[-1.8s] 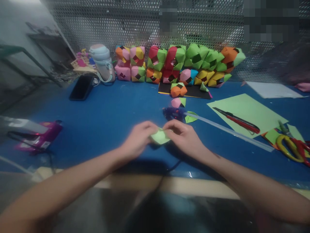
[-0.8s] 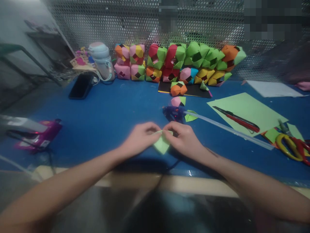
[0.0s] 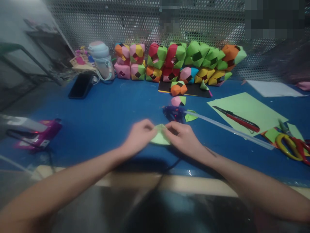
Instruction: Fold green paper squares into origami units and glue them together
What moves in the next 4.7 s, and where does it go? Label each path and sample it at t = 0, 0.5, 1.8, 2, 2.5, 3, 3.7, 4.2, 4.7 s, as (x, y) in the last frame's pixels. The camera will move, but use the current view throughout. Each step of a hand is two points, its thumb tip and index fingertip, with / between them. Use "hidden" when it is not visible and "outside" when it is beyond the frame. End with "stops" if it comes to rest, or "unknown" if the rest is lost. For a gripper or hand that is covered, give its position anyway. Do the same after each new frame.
pale green origami unit: (160, 136) (157, 131) (166, 145) (198, 148) (195, 95) stops
blue hot glue gun: (174, 113) (174, 113) (174, 113) (174, 113) (174, 113) (171, 113) (127, 115) (121, 89) (119, 93)
left hand: (159, 131)/(155, 133) (155, 128)/(152, 129) (157, 123)/(160, 126) (156, 122)/(158, 127) (159, 126)/(158, 131) (161, 130)/(160, 133) (136, 149)/(137, 149) unknown
right hand: (164, 130)/(163, 134) (163, 131)/(163, 134) (175, 138)/(174, 143) (201, 139)/(205, 145) (203, 107)/(203, 109) (170, 122)/(178, 126) (118, 113)/(129, 118) (110, 95)/(119, 104) (129, 106)/(134, 109)

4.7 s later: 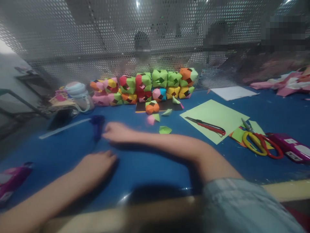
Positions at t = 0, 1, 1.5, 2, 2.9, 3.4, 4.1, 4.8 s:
pale green origami unit: (167, 113) (167, 112) (167, 111) (161, 113) (148, 118) (135, 105) stops
pale green origami unit: (176, 101) (155, 117) (147, 120) (137, 115) (144, 116) (135, 104) stops
left hand: (110, 162)/(113, 168) (155, 116)/(157, 114) (147, 119)/(147, 117) (138, 114)/(137, 110) (146, 119)/(146, 114) (134, 107)/(135, 104) (154, 120)/(159, 116) (147, 119)/(149, 116)
right hand: (102, 137)/(107, 139) (165, 117)/(161, 119) (172, 114)/(167, 115) (167, 117)/(164, 118) (160, 124)/(155, 120) (165, 113)/(164, 116) (163, 129)/(162, 129) (160, 130)/(158, 129)

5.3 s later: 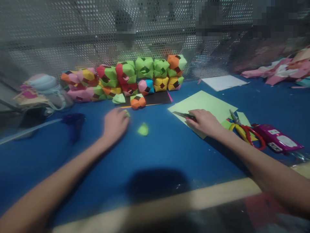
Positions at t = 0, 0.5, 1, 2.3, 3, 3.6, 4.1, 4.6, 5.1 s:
pink and green origami piece: (125, 114) (123, 117) hidden (115, 113) stops
bright green origami unit: (143, 130) (145, 127) (132, 120) (126, 119) stops
red and black utility knife: (191, 118) (190, 118) (191, 115) (187, 120) (189, 118) (221, 94) (205, 96) (228, 88) (206, 105)
pale green paper strip: hidden hidden hidden hidden hidden hidden (189, 110) (194, 108) (177, 110)
left hand: (128, 118)/(128, 115) (138, 127)/(145, 120) (136, 122)/(134, 112) (115, 112)/(115, 107) (123, 116)/(126, 114) (144, 124)/(145, 123) (174, 124)/(175, 126) (189, 112)/(184, 110) (157, 110)/(157, 111)
right hand: (187, 119)/(188, 115) (186, 120)/(187, 119) (189, 118)/(187, 116) (186, 122)/(184, 121) (189, 121)/(187, 118) (208, 102)/(211, 99) (203, 102)/(202, 100) (221, 96)/(221, 94) (203, 109)/(205, 108)

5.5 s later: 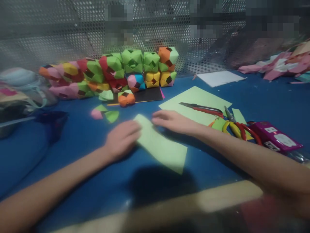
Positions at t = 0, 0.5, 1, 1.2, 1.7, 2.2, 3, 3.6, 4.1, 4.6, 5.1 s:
pale green paper strip: (161, 146) (151, 139) (148, 147) (148, 147) (150, 148) (150, 148) (151, 147) (151, 147) (151, 147) (155, 146) (157, 145)
left hand: (135, 137)/(140, 135) (128, 132)/(131, 122) (126, 135)/(130, 136) (125, 136)/(128, 137) (125, 136)/(127, 138) (123, 137)/(125, 138) (123, 137)/(125, 138) (125, 134)/(126, 134) (127, 135)/(131, 141) (138, 144)/(139, 142) (137, 143)/(138, 143)
right hand: (154, 121)/(154, 119) (140, 125)/(138, 125) (144, 138)/(142, 142) (144, 138)/(141, 141) (144, 139)/(145, 143) (144, 141)/(145, 143) (145, 144)/(146, 143) (149, 144)/(148, 145) unknown

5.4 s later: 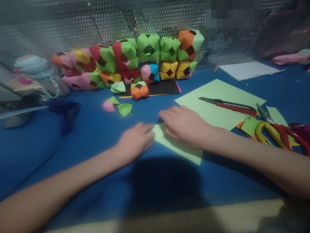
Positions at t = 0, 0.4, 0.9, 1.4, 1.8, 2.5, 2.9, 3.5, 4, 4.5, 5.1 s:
pale green paper strip: (176, 142) (176, 140) (175, 139) (159, 104) (169, 88) (161, 159) (155, 137) (156, 121) (156, 121) (155, 122) (155, 124)
left hand: (152, 139)/(151, 138) (150, 139)/(147, 135) (147, 133)/(147, 131) (137, 115)/(134, 113) (152, 129)/(150, 125) (148, 148)/(153, 150) (149, 141)/(151, 141) (150, 139)/(150, 132) (148, 139)/(146, 127) (147, 139)/(144, 137) (150, 141)/(154, 141)
right hand: (166, 127)/(162, 122) (155, 159)/(150, 130) (170, 130)/(165, 119) (192, 106)/(187, 111) (163, 118)/(166, 124) (170, 136)/(169, 138) (168, 139)/(169, 144) (168, 136)/(174, 142) (167, 135)/(172, 140) (167, 136)/(173, 138) (166, 136)/(165, 138)

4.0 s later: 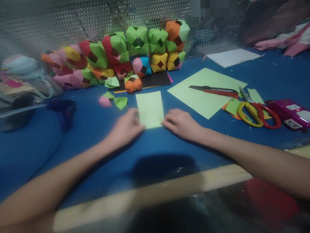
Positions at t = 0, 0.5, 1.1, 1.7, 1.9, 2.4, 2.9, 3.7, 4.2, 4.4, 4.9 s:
red and black utility knife: (217, 91) (217, 91) (217, 91) (217, 91) (217, 91) (211, 89) (201, 87) (180, 114) (186, 124) (186, 124) (187, 127)
left hand: (145, 127)/(142, 116) (143, 127)/(140, 125) (147, 129)/(150, 129) (140, 129)/(140, 136) (139, 125)/(140, 130) (153, 114)/(148, 99) (151, 116)/(149, 100) (151, 116)/(149, 111) (152, 119)/(157, 119) (154, 121)/(157, 119) (155, 123)/(157, 119)
right hand: (162, 122)/(167, 126) (162, 122)/(167, 125) (161, 123)/(160, 125) (173, 126)/(169, 129) (172, 127)/(167, 130) (212, 93)/(213, 94) (203, 92)/(202, 92) (184, 116)/(178, 113) (190, 127)/(183, 123) (191, 127)/(183, 123) (192, 130)/(183, 127)

